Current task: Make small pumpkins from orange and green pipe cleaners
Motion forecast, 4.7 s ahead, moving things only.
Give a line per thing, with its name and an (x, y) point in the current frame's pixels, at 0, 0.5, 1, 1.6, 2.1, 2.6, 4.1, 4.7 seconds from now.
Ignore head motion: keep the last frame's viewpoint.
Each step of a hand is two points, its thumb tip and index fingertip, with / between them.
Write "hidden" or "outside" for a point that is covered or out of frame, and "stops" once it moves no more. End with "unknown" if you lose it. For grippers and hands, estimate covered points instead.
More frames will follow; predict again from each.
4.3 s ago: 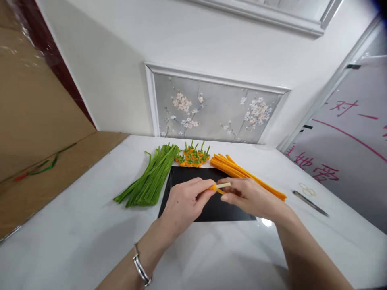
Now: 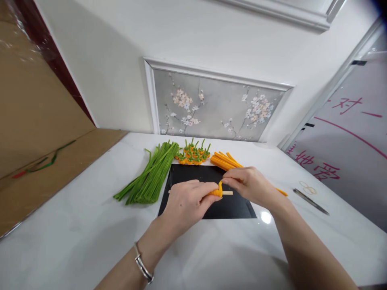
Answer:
orange pipe cleaner: (218, 192) (215, 186) (214, 186) (215, 186) (220, 191) (214, 192) (212, 186) (221, 194)
thin wooden stick: (226, 193) (220, 181) (218, 179) (217, 179) (224, 191) (225, 191) (214, 182) (228, 194)
left hand: (216, 193)/(216, 195) (211, 185)/(216, 185) (208, 185)/(216, 178) (211, 185)/(212, 186) (217, 194)/(214, 194) (216, 193)/(217, 188) (208, 187)/(212, 186) (219, 195)/(219, 198)
right hand: (223, 179)/(225, 186) (220, 197)/(235, 205) (230, 200)/(229, 206) (234, 199)/(232, 206) (228, 178)/(228, 184) (222, 183)/(238, 193) unknown

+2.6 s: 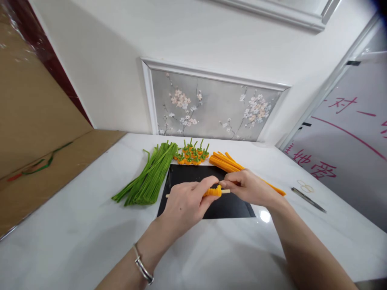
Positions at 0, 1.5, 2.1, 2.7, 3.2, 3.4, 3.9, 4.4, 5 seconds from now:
orange pipe cleaner: (213, 192) (212, 186) (221, 194) (217, 195) (207, 177) (206, 177) (208, 175) (206, 190) (205, 194)
thin wooden stick: (224, 191) (213, 182) (227, 194) (228, 195) (211, 173) (209, 172) (211, 171) (216, 175) (217, 179)
left hand: (216, 193)/(216, 188) (207, 187)/(211, 186) (218, 195)/(218, 198) (219, 199)/(222, 192) (208, 179)/(208, 191) (208, 180)/(210, 183) (209, 180)/(213, 184) (211, 177)/(214, 183) (213, 182)/(216, 195)

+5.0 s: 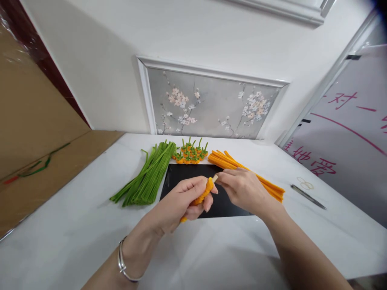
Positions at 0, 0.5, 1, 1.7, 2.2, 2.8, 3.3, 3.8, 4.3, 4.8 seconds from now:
orange pipe cleaner: (203, 193) (205, 179) (212, 186) (216, 190) (210, 183) (210, 185) (208, 183) (209, 182) (207, 183) (206, 183)
thin wooden stick: (215, 178) (209, 174) (215, 185) (221, 192) (216, 180) (215, 181) (212, 177) (215, 177) (215, 178) (214, 180)
left hand: (210, 181)/(214, 195) (208, 181)/(212, 177) (211, 189)/(212, 198) (215, 192)/(217, 197) (209, 185)/(217, 182) (215, 187)/(216, 200) (213, 184)/(214, 194) (216, 185)/(218, 194) (213, 186)/(220, 179) (204, 183)/(207, 179)
right hand: (223, 179)/(219, 185) (222, 191)/(221, 197) (221, 188)/(217, 192) (218, 180)/(225, 191) (216, 184)/(221, 196) (218, 188)/(212, 177) (216, 189)/(215, 186) (220, 180)/(215, 185) (213, 181)/(212, 177) (212, 184)/(210, 179)

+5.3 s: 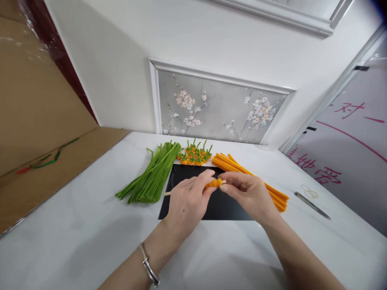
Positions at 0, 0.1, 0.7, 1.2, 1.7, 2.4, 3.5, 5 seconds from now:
left hand: (212, 183)/(216, 173) (211, 181)/(215, 173) (215, 186)/(214, 187) (215, 186)/(216, 186) (212, 187)/(213, 175) (212, 190)/(212, 193) (209, 188)/(214, 190) (208, 188)/(211, 183)
right hand: (222, 187)/(219, 179) (223, 189)/(220, 173) (227, 186)/(224, 183) (227, 185)/(222, 183) (235, 181)/(230, 181) (224, 190)/(216, 186) (223, 191)/(216, 186) (227, 187)/(222, 174)

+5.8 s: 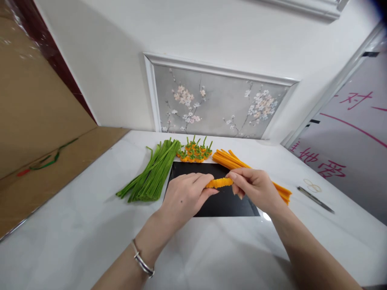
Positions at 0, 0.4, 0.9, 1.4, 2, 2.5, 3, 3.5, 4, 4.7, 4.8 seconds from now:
orange pipe cleaner: (218, 183) (220, 184) (217, 185) (215, 184) (216, 188) (219, 185) (214, 185) (213, 185) stops
thin wooden stick: hidden hidden hidden hidden hidden hidden hidden hidden (226, 186) (218, 186) (194, 188)
left hand: (215, 187)/(213, 181) (214, 186)/(214, 182) (213, 187)/(215, 173) (215, 189)/(217, 173) (216, 197)/(216, 191) (218, 193)/(216, 182) (216, 189)/(218, 177) (213, 191)/(216, 173) (217, 190)/(220, 184) (216, 190)/(218, 181) (217, 187)/(217, 188)
right hand: (230, 174)/(227, 182) (230, 175)/(227, 184) (229, 178)/(226, 185) (230, 179)/(229, 188) (228, 179)/(224, 184) (231, 179)/(225, 182) (231, 179)/(224, 180) (231, 180)/(223, 181) (226, 182)/(220, 181) (220, 179)/(226, 193) (219, 179)/(226, 193)

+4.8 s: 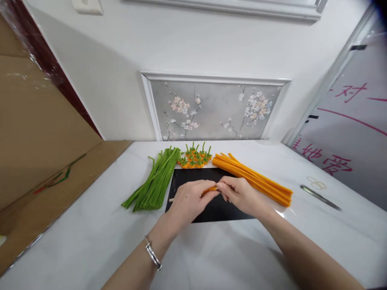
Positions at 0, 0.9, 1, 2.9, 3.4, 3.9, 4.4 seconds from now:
orange pipe cleaner: (210, 189) (192, 183) (193, 183) hidden (197, 182) (199, 182) (208, 193)
thin wooden stick: (195, 194) (231, 164) (227, 170) hidden (216, 172) stops
green pipe cleaner: hidden hidden hidden (195, 143) (235, 179) (242, 181) (241, 188)
left hand: (216, 192)/(217, 193) (201, 183)/(201, 183) (201, 184)/(202, 182) (202, 181)/(202, 177) (205, 183)/(204, 181) (205, 184)/(206, 179) (216, 201)/(219, 186)
right hand: (217, 184)/(225, 197) (247, 166)/(248, 175) (243, 169)/(243, 176) (164, 186)/(164, 187) (236, 181)/(225, 178) (237, 185)/(226, 181) (230, 189)/(220, 191)

